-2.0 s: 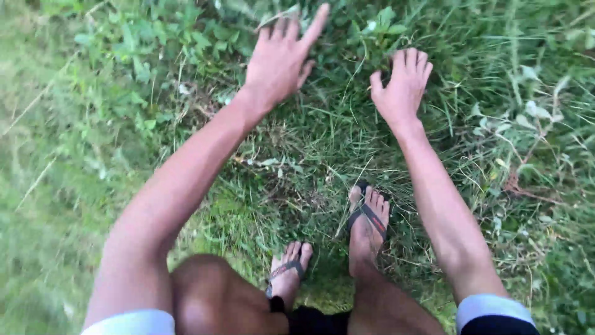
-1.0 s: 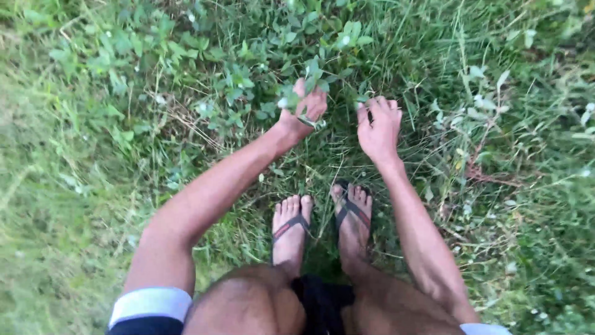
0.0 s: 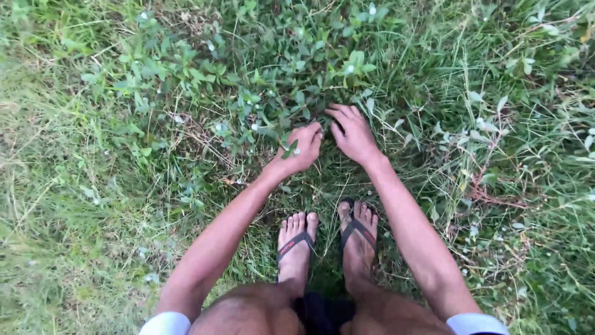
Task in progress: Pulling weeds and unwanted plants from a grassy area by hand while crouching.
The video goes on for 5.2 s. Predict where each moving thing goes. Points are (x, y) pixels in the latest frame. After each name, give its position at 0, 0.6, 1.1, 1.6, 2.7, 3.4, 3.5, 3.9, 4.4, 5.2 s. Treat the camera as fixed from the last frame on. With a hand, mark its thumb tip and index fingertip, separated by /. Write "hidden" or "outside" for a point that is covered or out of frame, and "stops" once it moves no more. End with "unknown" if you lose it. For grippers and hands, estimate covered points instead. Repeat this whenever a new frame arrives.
leafy weed with white flowers: (353, 69) (353, 69) (353, 69) (353, 69) (353, 69) (349, 78) (342, 79) (342, 77) (342, 81) (355, 87)
small weed sprig: (297, 141) (312, 142) (324, 171) (419, 86) hidden hidden hidden hidden hidden hidden
left hand: (323, 142)/(323, 144) (328, 137)/(334, 140) (326, 181)/(327, 182) (305, 141)/(294, 161) (328, 122)/(327, 107) (318, 141)/(314, 124) (317, 144)/(316, 126) (345, 139)/(349, 126) (326, 123)/(327, 128) (343, 120)/(339, 114)
right hand: (332, 126)/(324, 115) (330, 130)/(330, 130) (334, 175)/(339, 180) (357, 115)/(382, 84) (342, 94)/(351, 94) (344, 118)/(339, 127) (343, 119)/(339, 128) (340, 128)/(337, 139) (353, 96)/(360, 88) (357, 111)/(354, 108)

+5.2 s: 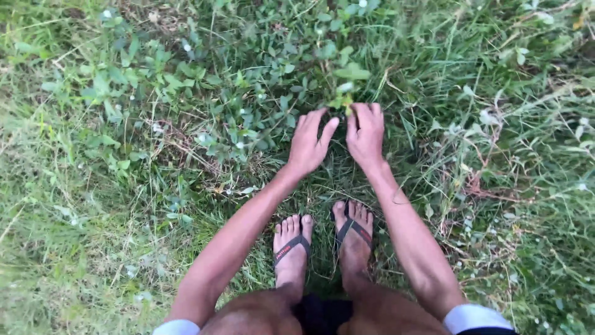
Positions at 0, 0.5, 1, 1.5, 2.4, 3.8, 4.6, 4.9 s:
leafy weed with white flowers: (346, 87) (344, 90) (332, 106) (334, 79) (334, 79) (318, 98) (303, 106) (309, 101)
left hand: (336, 125)/(331, 117) (346, 108)/(340, 102) (337, 135)/(329, 126) (336, 144)/(334, 125) (310, 165)/(312, 143) (332, 135)/(329, 118) (288, 167)/(280, 175) (285, 147)/(278, 154)
right hand: (349, 113)/(346, 110) (345, 125)/(342, 126) (339, 160)/(345, 168) (354, 138)/(361, 122) (374, 107)/(392, 91) (313, 137)/(313, 138) (303, 139)/(305, 137) (318, 140)/(325, 105)

